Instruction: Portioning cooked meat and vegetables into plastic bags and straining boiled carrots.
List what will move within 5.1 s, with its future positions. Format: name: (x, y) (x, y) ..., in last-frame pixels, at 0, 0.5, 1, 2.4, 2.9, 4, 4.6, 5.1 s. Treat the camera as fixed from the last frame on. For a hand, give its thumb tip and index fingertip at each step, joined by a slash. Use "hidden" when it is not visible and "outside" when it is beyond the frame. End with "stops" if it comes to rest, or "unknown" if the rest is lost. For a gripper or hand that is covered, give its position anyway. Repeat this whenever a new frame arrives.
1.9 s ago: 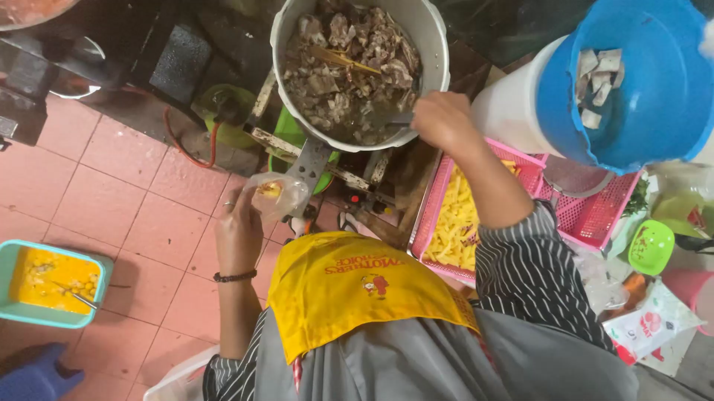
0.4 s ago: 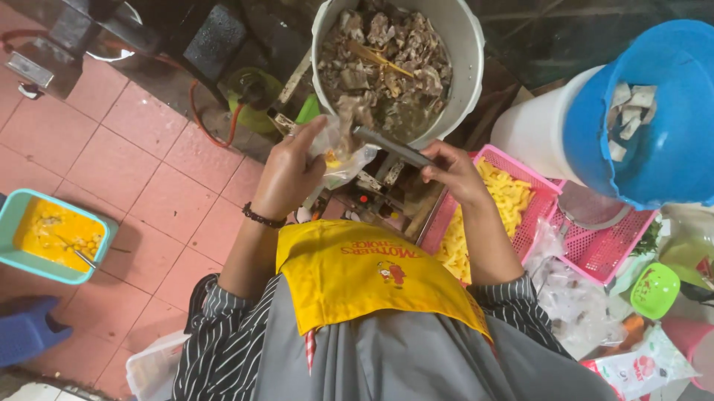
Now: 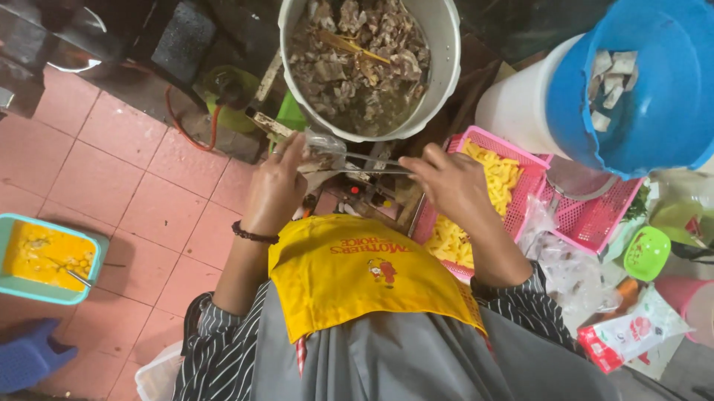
metal tongs: (370, 165) (426, 104) (408, 113) (391, 86) (373, 110) (365, 93) (412, 117) (362, 112)
clear plastic bag with meat: (319, 159) (298, 184) (277, 189) (274, 186) (270, 185) (267, 190) (266, 182) (263, 188)
piece of cooked meat: (316, 165) (294, 181) (272, 187) (270, 184) (266, 183) (263, 189) (262, 179) (259, 186)
left hand: (295, 177)/(304, 137) (272, 202)/(282, 161) (255, 212)/(259, 172) (252, 211)/(255, 171) (248, 211)/(252, 172) (247, 215)/(249, 174) (245, 205)/(248, 163) (245, 211)/(246, 170)
right hand: (412, 171)/(406, 163) (454, 114)/(454, 109) (439, 113)/(439, 107) (404, 98)/(400, 91) (408, 111)/(410, 104) (394, 102)/(393, 100) (453, 135)/(453, 126) (391, 126)/(389, 113)

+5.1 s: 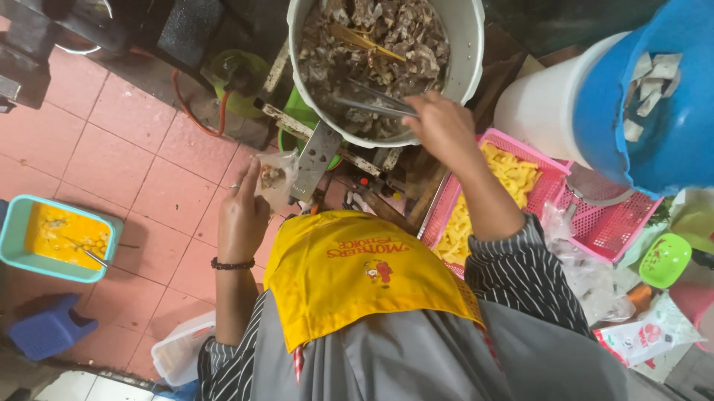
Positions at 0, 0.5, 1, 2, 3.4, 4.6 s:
metal tongs: (379, 102) (419, 105) (365, 88) (434, 115) (378, 60) (414, 47)
right hand: (409, 119)/(407, 105) (450, 120)/(450, 114) (384, 88)/(384, 84) (468, 129)/(469, 122) (419, 75)/(421, 70) (444, 86)/(445, 79)

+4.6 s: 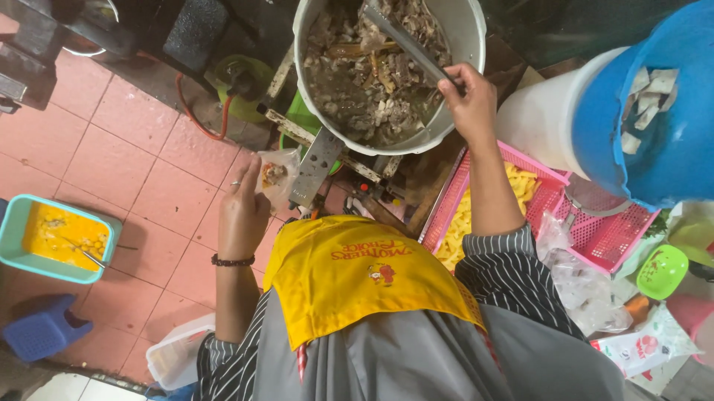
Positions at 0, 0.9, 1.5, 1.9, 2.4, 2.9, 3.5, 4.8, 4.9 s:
metal tongs: (411, 47) (389, 91) (424, 31) (436, 69) (422, 61) (452, 7) (432, 38) (452, 52) (475, 41)
piece of cooked meat: (274, 173) (272, 158) (274, 164) stops
cooked lemongrass stalk: (363, 49) (363, 49) (363, 49) (363, 49) (363, 49) (390, 23) (385, 16) (409, 8) (409, 2)
left hand: (256, 200)/(257, 160) (253, 186)/(260, 147) (255, 190)/(257, 152) (257, 189)/(261, 148) (253, 194)/(254, 154) stops
right hand: (439, 85)/(441, 77) (421, 112)/(422, 103) (445, 64)/(454, 56) (464, 94)/(465, 74) (451, 75)/(454, 70) (479, 22)/(481, 19) (466, 44)/(455, 49) (486, 70)/(486, 56) (504, 59)/(507, 45)

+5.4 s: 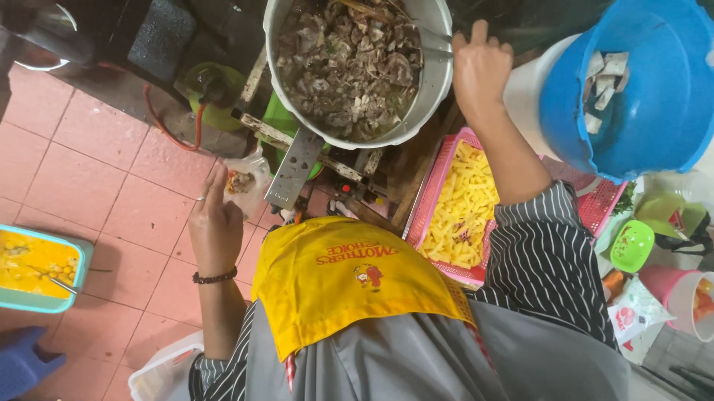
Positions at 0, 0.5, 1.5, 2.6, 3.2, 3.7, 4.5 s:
metal tongs: (433, 42) (422, 80) (426, 151) (499, 248) stops
clear plastic bag with meat: (245, 183) (259, 166) (276, 190) (315, 235) (428, 307) (570, 302) (516, 252)
piece of cooked meat: (242, 182) (251, 185) (268, 193) (320, 250) (478, 339) hidden hidden
left hand: (225, 209)/(224, 169) (227, 202)/(229, 162) (246, 212)/(260, 172) (294, 267)/(318, 236) (452, 346)/(479, 326) (519, 370)/(539, 354) (519, 339)/(511, 314)
right hand: (467, 47)/(469, 41) (439, 111)/(442, 99) (449, 197)/(453, 175) (343, 243)/(342, 241) (509, 349)/(508, 350) (632, 360)/(626, 359) (609, 326)/(615, 326)

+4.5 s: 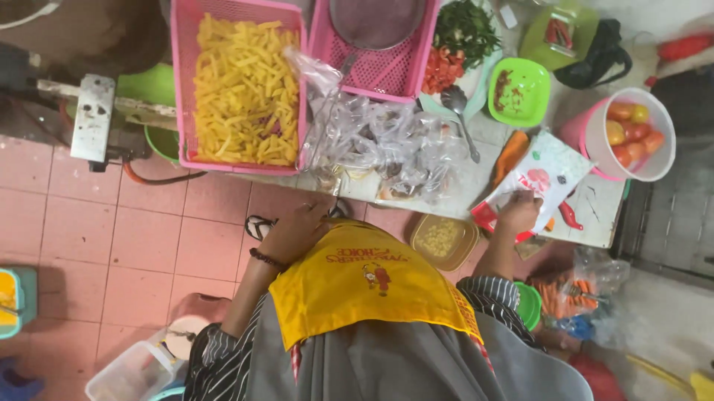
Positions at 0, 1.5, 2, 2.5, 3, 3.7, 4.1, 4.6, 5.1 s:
clear plastic bag: hidden (78, 193) (80, 170) (112, 176) (160, 156) (246, 176) (208, 165) (217, 147) (264, 130)
metal serving spoon: (461, 117) (461, 117) (461, 117) (461, 117) (461, 117) (461, 117) (435, 107) (421, 127) (433, 116)
white and red TOMAT bag packet: (532, 185) (494, 194) stops
left hand: (336, 224)/(332, 201) (87, 214)/(52, 194) (54, 209)/(50, 203) (28, 169)/(49, 158) (160, 158)/(155, 156) (229, 171)/(239, 165) (178, 175)/(185, 153) (192, 167)/(194, 139) (233, 134)/(253, 132)
right hand: (518, 194)/(524, 192) (103, 173)/(75, 169) (128, 159)/(127, 153) (161, 150)/(139, 154) (162, 182)/(146, 185) (247, 189)/(255, 178) (428, 113)/(425, 111) (433, 153)/(440, 142) (448, 137)/(445, 127)

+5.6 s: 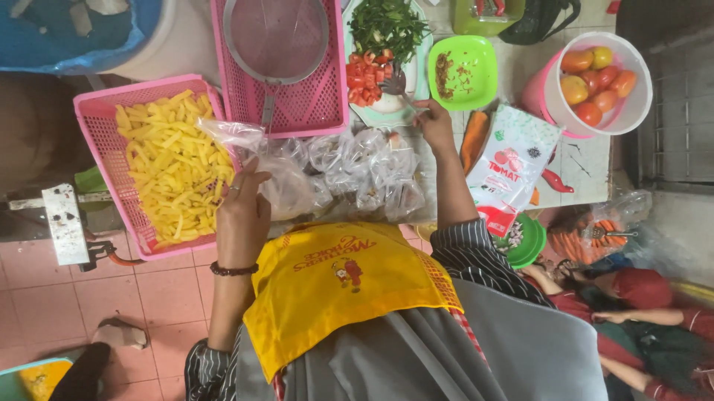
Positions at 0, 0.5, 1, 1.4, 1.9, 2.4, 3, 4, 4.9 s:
clear plastic bag: (281, 186) (305, 181) (315, 165) (299, 179) (294, 180) (294, 182) (298, 185) stops
metal serving spoon: (402, 94) (428, 90) (362, 134) (494, 69) (498, 66) (471, 82) (487, 89) (457, 88) (465, 92)
chopped tomato piece: hidden (410, 77) (316, 142) (300, 168) (299, 171) (297, 171) (299, 173) (301, 173) (304, 172)
left hand: (257, 199)/(266, 179) (285, 188)/(294, 165) (291, 166)/(300, 141) (272, 193)/(280, 159) (265, 195)/(272, 164) (269, 194)/(272, 164) (272, 198)/(275, 167) (275, 194)/(281, 166) (278, 193)/(283, 164)
right hand: (422, 113)/(413, 105) (442, 119)/(436, 110) (401, 157)/(386, 148) (504, 95)/(497, 87) (513, 99)/(508, 84) (484, 110)/(483, 100) (496, 120)/(492, 112) (469, 114)/(468, 104) (479, 117)/(477, 106)

